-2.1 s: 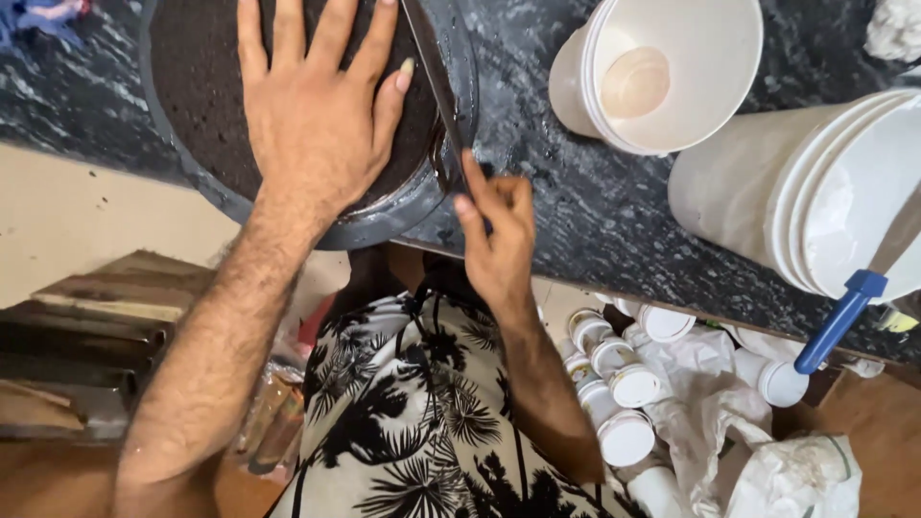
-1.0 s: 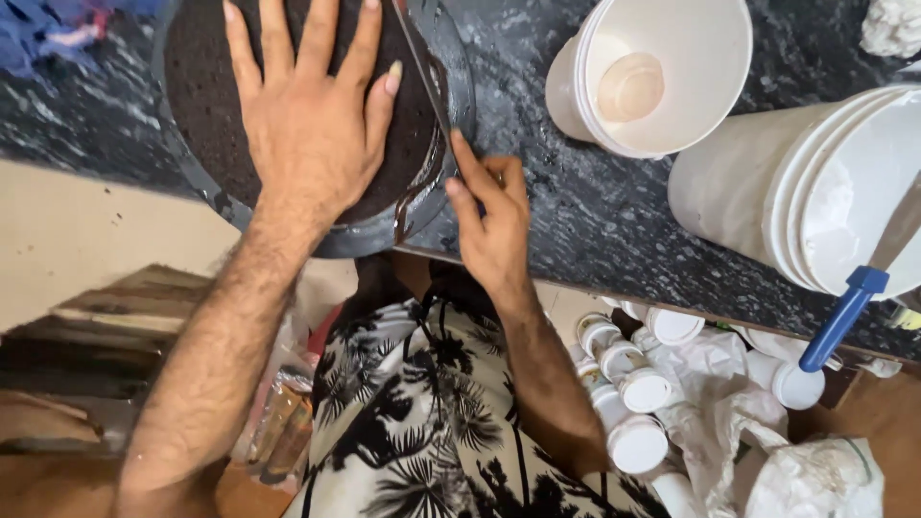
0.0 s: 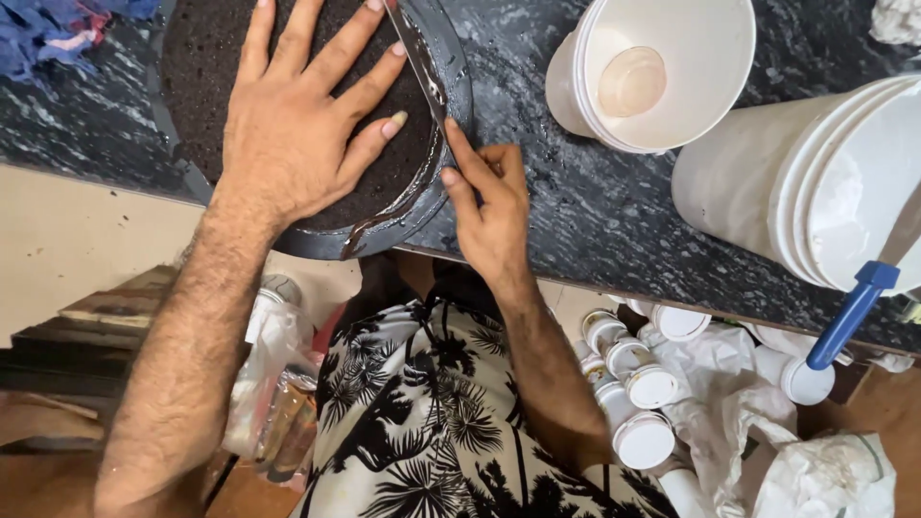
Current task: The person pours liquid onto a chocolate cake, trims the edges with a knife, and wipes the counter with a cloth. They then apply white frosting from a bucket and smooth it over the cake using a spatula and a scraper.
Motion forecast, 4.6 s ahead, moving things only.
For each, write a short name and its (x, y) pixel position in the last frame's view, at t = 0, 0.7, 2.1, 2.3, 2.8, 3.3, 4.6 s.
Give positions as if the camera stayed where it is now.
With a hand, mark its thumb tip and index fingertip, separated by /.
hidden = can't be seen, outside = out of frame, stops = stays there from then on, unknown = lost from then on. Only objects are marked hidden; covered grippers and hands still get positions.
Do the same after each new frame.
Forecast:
round chocolate layer cake: (299, 94) (298, 78) (258, 85) (258, 105) (254, 106) (264, 116) (265, 112)
grey cake turntable: (309, 104) (306, 87) (265, 102) (267, 121) (261, 122) (271, 131) (270, 129)
long knife with wooden handle: (436, 98) (435, 87) (290, 264) stops
left hand: (396, 118)/(394, 46) (391, 87)/(382, 15) (306, 290)/(287, 229) (265, 290)/(256, 228) (350, 294)/(337, 235) (279, 290)/(264, 237) (266, 290)/(242, 232)
right hand: (446, 185)/(453, 141) (455, 182)/(464, 138) (471, 163)/(437, 161) (447, 127)/(424, 103) (428, 107)/(387, 70) (468, 95)/(460, 78) (474, 166)/(434, 148)

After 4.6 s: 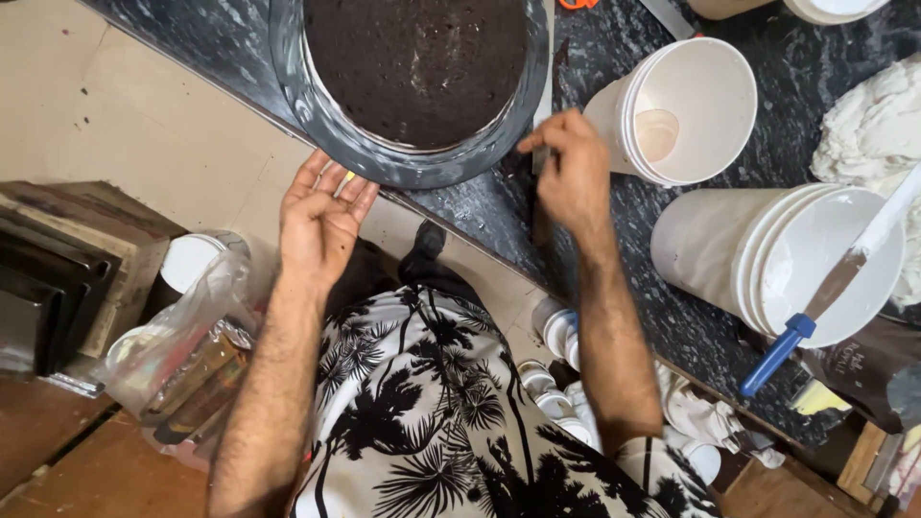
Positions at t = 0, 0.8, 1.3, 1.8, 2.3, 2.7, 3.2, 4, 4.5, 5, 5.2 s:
round chocolate layer cake: (414, 49) (482, 50) (540, 71) (525, 58) (537, 47) (550, 42) (499, 32) (413, 64) stops
grey cake turntable: (410, 63) (467, 73) (521, 88) (502, 75) (517, 66) (521, 68) (488, 53) (407, 75) stops
long knife with wooden handle: (544, 108) outside (481, 15) (500, 74) (506, 80) (512, 92) (601, 151) (472, 103) (588, 293) (636, 269) (577, 323)
left hand: (337, 199)/(333, 142) (448, 193)/(458, 188) (434, 176)/(428, 152) (388, 94)/(370, 42) (403, 99)/(397, 51) (434, 155)/(434, 92) (367, 75)/(339, 42) (341, 29)/outside (450, 195)/(395, 117) (425, 267)/(402, 226) (379, 262)/(356, 228)
right hand: (558, 154)/(534, 129) (603, 133)/(605, 77) (556, 2)/outside (550, 78)/(513, 56) (563, 81)/(525, 54) (572, 82)/(538, 62) (676, 174)/(616, 138) (506, 194)/(503, 150) (586, 360)/(604, 328) (613, 314)/(634, 294) (587, 365)/(591, 339)

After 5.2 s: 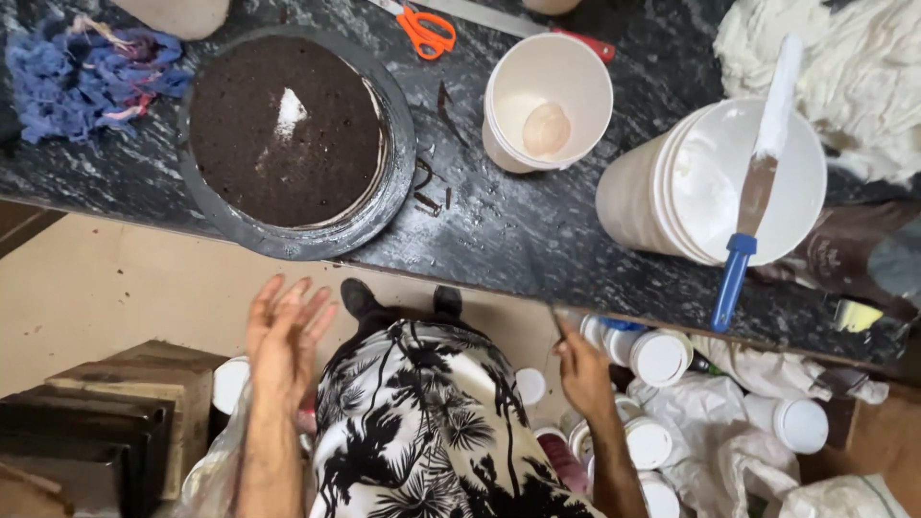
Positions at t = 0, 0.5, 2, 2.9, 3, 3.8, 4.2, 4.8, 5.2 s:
round chocolate layer cake: (285, 131) (272, 81) (201, 87) stops
grey cake turntable: (296, 142) (284, 97) (239, 101) stops
long knife with wooden handle: (550, 299) (510, 166) hidden (431, 248) (434, 245) (482, 199) (509, 172) (467, 102) (467, 102)
baking tray of cake scraps: hidden hidden hidden (294, 284) (299, 285) (251, 262) (182, 232) hidden hidden
ragged blue cloth: (94, 79) (94, 79) (94, 79) (94, 79) (94, 79) (94, 79) (94, 79) (94, 79) (126, 89)
left hand: (301, 290)/(280, 267) (287, 208)/(271, 181) (151, 162)/(171, 164) (261, 343)/(280, 336) (269, 339)/(289, 336) (225, 309)/(246, 306) (164, 230)/(165, 226) (37, 71)/outside (122, 85)/(113, 78)
right hand: (563, 337)/(562, 310) (511, 203)/(511, 175) (492, 260)/(493, 249) (457, 256)/(443, 237) (460, 249)/(448, 230) (531, 358)/(497, 336) (492, 223)/(469, 191) (435, 243)/(436, 224) (402, 301)/(404, 282)

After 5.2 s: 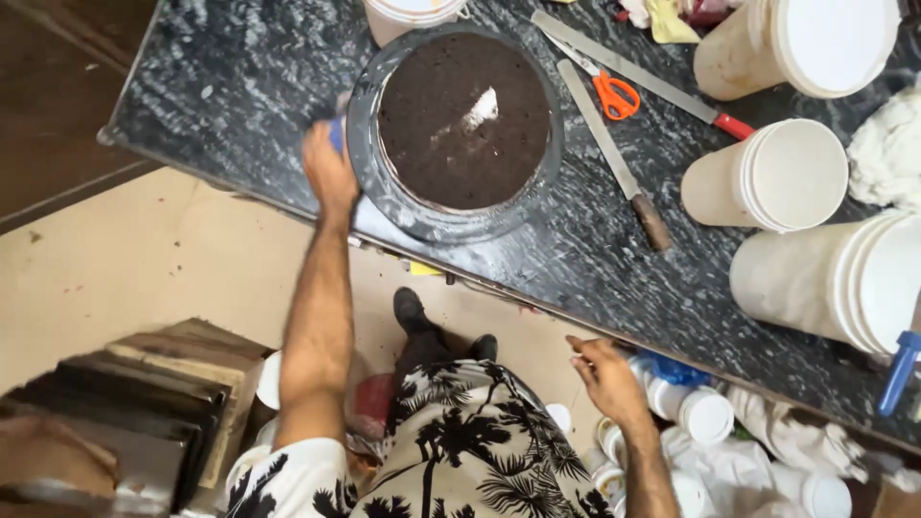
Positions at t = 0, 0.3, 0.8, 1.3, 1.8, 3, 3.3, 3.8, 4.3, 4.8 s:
round chocolate layer cake: (463, 122) (463, 122) (463, 122) (463, 122) (463, 122) (463, 122) (463, 122) (463, 122) (490, 179) (497, 182)
grey cake turntable: (455, 134) (455, 134) (455, 134) (455, 134) (455, 134) (455, 134) (455, 134) (455, 134) (475, 185) (488, 189)
ragged blue cloth: (338, 129) (520, 356) (648, 395) (657, 371) (692, 377) (546, 350) (336, 317) (332, 167) (295, 181) (295, 181)
small white stacked tubs: (767, 177) (767, 177) (767, 177) (767, 177) (767, 177) (767, 177) (767, 177) (805, 228) (843, 205) (841, 172)
left hand: (344, 128)/(332, 119) (523, 361)/(496, 313) (666, 402)/(641, 370) (669, 359)/(696, 368) (720, 444)/(745, 450) (524, 345)/(540, 333) (322, 300)/(344, 285) (362, 181)/(320, 161) (433, 227)/(416, 197) (453, 238)/(419, 213)
right hand: (573, 361)/(571, 341) (563, 359)/(547, 340) (613, 378)/(623, 359) (678, 417)/(725, 384) (712, 384)/(700, 353) (627, 361)/(612, 337) (807, 246)/(778, 242) (804, 263)/(787, 259) (852, 245)/(840, 238) (883, 178)/(863, 178)

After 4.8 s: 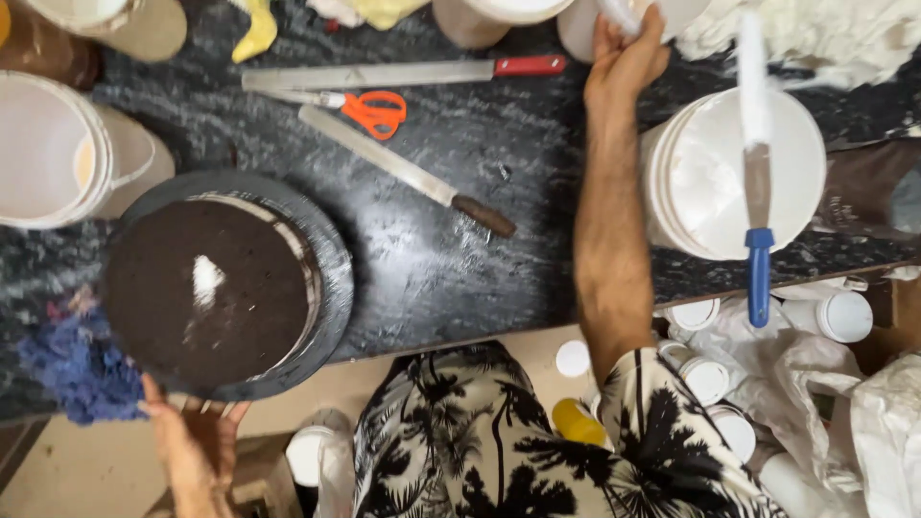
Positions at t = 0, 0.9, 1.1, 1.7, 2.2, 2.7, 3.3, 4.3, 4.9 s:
round chocolate layer cake: (209, 292) (287, 293) (291, 279) (201, 271) stops
grey cake turntable: (229, 286) (293, 295) (297, 284) (219, 274) stops
large white frosting bucket: (734, 173) (734, 173) (734, 173) (661, 190) (644, 302) (601, 354) (602, 363) (627, 411) (579, 407)
blue-handled icing spatula: (757, 176) (757, 176) (757, 176) (782, 238) (703, 313) (597, 320) (618, 293) (578, 336) (544, 334)
left hand: (146, 407)/(149, 368) (199, 438)/(187, 377) (185, 431)/(201, 370) (579, 204)/(551, 186) (661, 302)/(612, 256) (559, 303)/(522, 281) (565, 298)/(505, 276) (532, 320)/(507, 278) (500, 347)/(460, 318)
right hand: (659, 10)/(643, 20) (454, 309)/(453, 292) (574, 310)/(578, 292) (775, 289)/(798, 250) (720, 363)/(714, 317) (603, 340)/(604, 321) (547, 356)/(547, 336) (604, 362)/(583, 322) (555, 391)/(551, 353)

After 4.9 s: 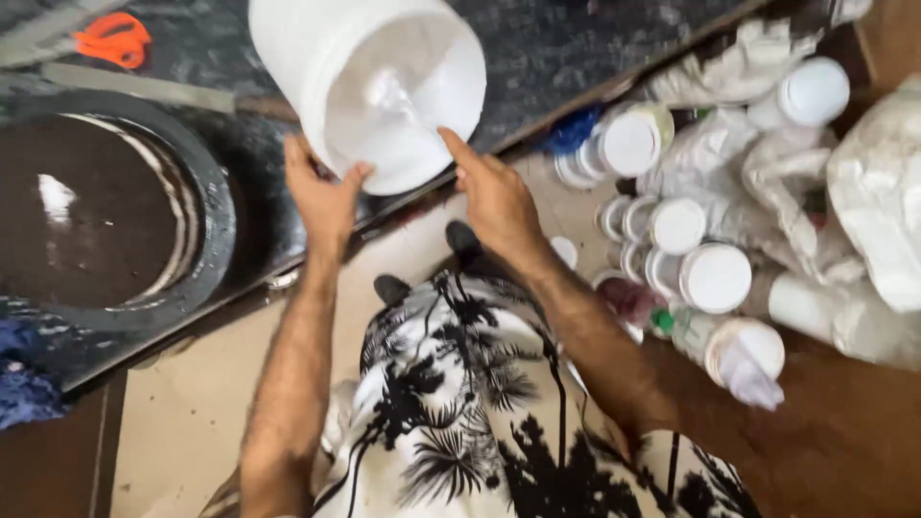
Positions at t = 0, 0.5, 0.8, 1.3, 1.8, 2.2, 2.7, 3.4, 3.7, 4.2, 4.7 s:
round chocolate layer cake: (75, 211) (75, 211) (75, 211) (75, 211) (75, 211) (75, 211) (75, 211) (180, 114) (191, 95) (159, 101) (181, 122)
grey cake turntable: (98, 211) (98, 211) (98, 211) (98, 211) (98, 211) (98, 211) (98, 211) (194, 133) (205, 115) (179, 118) (193, 136)
large white frosting bucket: (374, 83) (271, 120) (265, 104) outside outside (56, 208) (20, 172) outside stops
blue-handled icing spatula: (424, 122) (398, 153) (396, 175) (396, 187) (418, 202) (426, 161) (413, 166) (136, 214) (165, 200) (173, 134) (162, 180)
left hand: (376, 146)/(327, 134) (351, 89)/(286, 91) (357, 101)/(290, 112) (297, 73)/(256, 123) (287, 69)/(249, 114) (369, 115)/(290, 124) (286, 49)/(291, 72) (223, 278)/(191, 255) (256, 256)/(227, 236) (226, 271)/(196, 250) (255, 267)/(228, 255)
right hand: (465, 187)/(448, 147) (460, 148)/(418, 122) (425, 178)/(401, 151) (473, 233)/(445, 196) (471, 221)/(462, 209) (488, 173)/(461, 150) (480, 175)/(454, 136) (271, 201)/(211, 183) (278, 178)/(216, 161) (285, 143)/(215, 131) (283, 179)/(222, 156)

